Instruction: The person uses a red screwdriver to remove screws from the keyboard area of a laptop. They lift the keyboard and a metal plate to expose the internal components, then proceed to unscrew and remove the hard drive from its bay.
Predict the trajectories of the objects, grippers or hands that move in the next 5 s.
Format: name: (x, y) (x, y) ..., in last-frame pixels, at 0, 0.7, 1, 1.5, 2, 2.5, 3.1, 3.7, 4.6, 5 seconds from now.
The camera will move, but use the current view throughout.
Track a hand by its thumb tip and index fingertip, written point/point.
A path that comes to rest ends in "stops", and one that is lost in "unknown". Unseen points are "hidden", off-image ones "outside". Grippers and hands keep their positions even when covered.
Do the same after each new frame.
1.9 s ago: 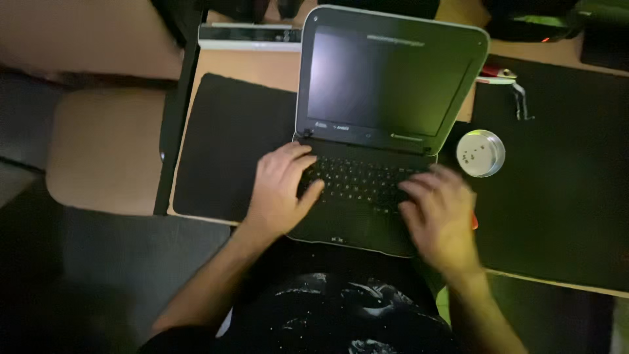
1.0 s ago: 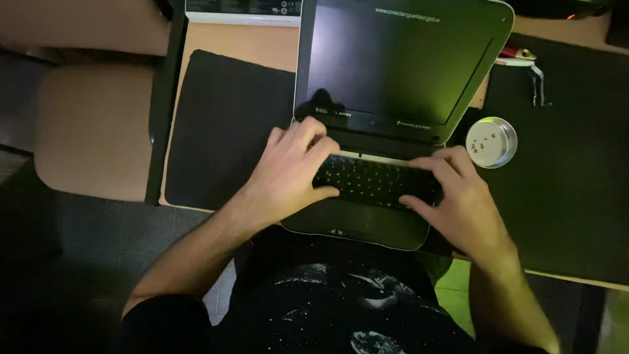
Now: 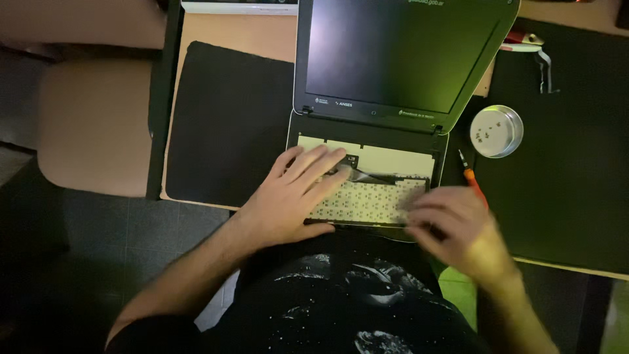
red screwdriver: (473, 183) (474, 167) (378, 120) (355, 125) (351, 127) (366, 125) (374, 131) (372, 133) (375, 128) (417, 128)
left hand: (332, 228)/(350, 172) (337, 231)/(349, 180) (341, 231)/(345, 187) (339, 231)/(345, 189) (340, 230)/(345, 190) (341, 228)/(346, 190) (341, 229)/(346, 190) (341, 230)/(347, 192) (341, 228)/(345, 191) (342, 227)/(336, 197)
right hand: (408, 223)/(410, 217) (490, 179)/(489, 172) (372, 141)/(387, 113) (355, 145)/(370, 124) (353, 143)/(369, 127) (364, 136)/(381, 118) (370, 142)/(391, 129) (368, 143)/(382, 129) (367, 138)/(382, 122) (411, 144)/(407, 115)

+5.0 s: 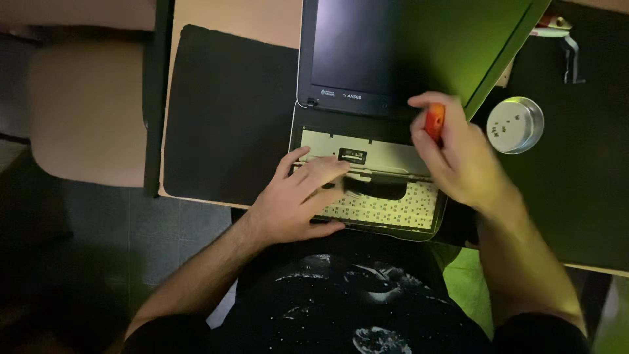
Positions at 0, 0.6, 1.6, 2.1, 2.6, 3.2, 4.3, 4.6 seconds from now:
black laptop keyboard: (363, 199) (362, 196) (360, 185) (228, 117) stops
red screwdriver: (433, 126) (474, 171) (470, 180) stops
left hand: (347, 222)/(341, 193) (342, 225)/(347, 189) (346, 218)/(340, 176) (246, 160)/(198, 139) (323, 177)/(308, 142) (333, 155)/(303, 108) (355, 173)/(329, 128) (352, 161)/(334, 130)
right hand: (422, 137)/(419, 106) (469, 185)/(476, 145) (408, 224)/(438, 163) (397, 213)/(409, 176) (402, 200)/(416, 168) (397, 226)/(414, 178) (389, 187)/(411, 141) (389, 190)/(404, 147)

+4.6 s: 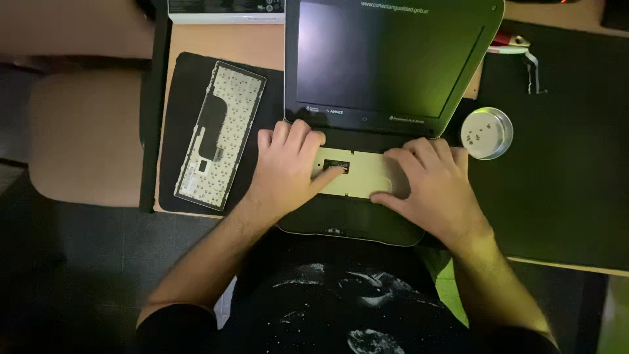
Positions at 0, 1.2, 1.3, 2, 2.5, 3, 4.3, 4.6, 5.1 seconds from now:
black laptop keyboard: (220, 135) (220, 135) (220, 135) (220, 135) (220, 135) (220, 135) (220, 135) (205, 109) (205, 109)
rectangular metal plate: (356, 174) (354, 170) (356, 172) (344, 180) (309, 212) (194, 148) (196, 135) (203, 130) (207, 128)
left hand: (340, 169)/(322, 141) (321, 155)/(322, 147) (324, 157)/(325, 150) (315, 209)/(304, 195) (276, 208)/(277, 171) (193, 180)/(189, 159) (232, 172)/(201, 145) (238, 162)/(207, 135) (237, 153)/(210, 140)
right hand: (377, 196)/(389, 155) (370, 196)/(385, 153) (372, 194)/(387, 156) (410, 181)/(417, 187) (386, 179)/(390, 189) (351, 162)/(352, 158) (340, 169)/(337, 169) stops

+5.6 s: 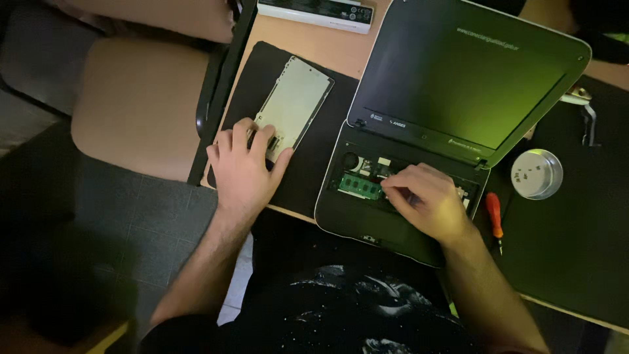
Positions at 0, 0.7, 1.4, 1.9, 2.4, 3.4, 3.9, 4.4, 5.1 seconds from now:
black laptop keyboard: (271, 102) (269, 86) (266, 104) stops
rectangular metal plate: (288, 115) (268, 84) hidden hidden hidden hidden hidden hidden hidden
red screwdriver: (495, 222) (495, 222) (495, 222) (495, 222) (495, 222) (493, 205) (364, 125) (362, 126) (358, 132)
left hand: (289, 149)/(270, 131) (254, 122)/(249, 114) (253, 118)/(236, 92) (279, 131)/(256, 102) (342, 165)/(335, 142) (339, 160)/(345, 140) (334, 159)/(342, 131) stops
right hand: (384, 184)/(381, 186) (383, 187)/(381, 187) (385, 183)/(382, 185) (385, 184)/(383, 184) (464, 215)/(465, 215) (486, 207)/(507, 191) (356, 132)/(367, 104) (355, 133)/(362, 110) (349, 132)/(345, 119)

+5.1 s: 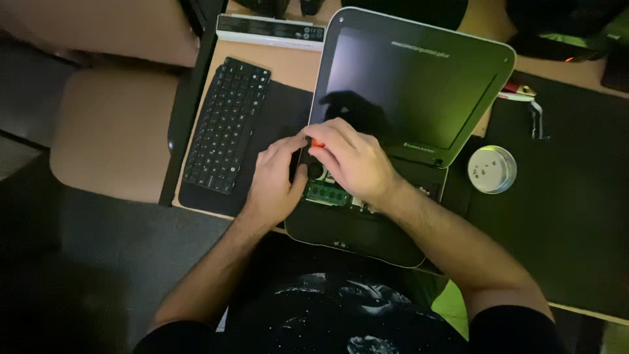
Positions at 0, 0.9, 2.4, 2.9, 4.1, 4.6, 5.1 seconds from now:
right hand: (309, 144)/(303, 132) (315, 153)/(304, 141) (326, 138)/(317, 138) (331, 131)/(315, 140) (333, 127)/(309, 123) (321, 144)/(317, 130) (324, 137)/(313, 123)

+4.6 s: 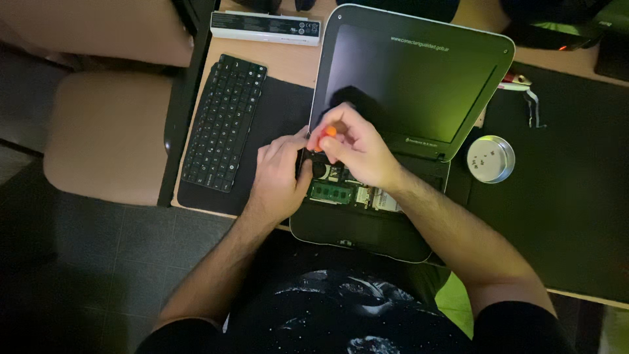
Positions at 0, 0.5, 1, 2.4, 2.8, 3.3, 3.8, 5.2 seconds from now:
red screwdriver: (324, 137) (327, 133) (326, 135) (546, 164) (557, 165) (472, 170) (464, 172) (459, 171)
right hand: (321, 140)/(316, 126) (324, 133)/(312, 119) (323, 133)/(313, 122) (508, 158)/(513, 163) (536, 153)/(536, 152) (445, 173)/(493, 148) (442, 169)/(474, 156) (483, 160)/(464, 162)

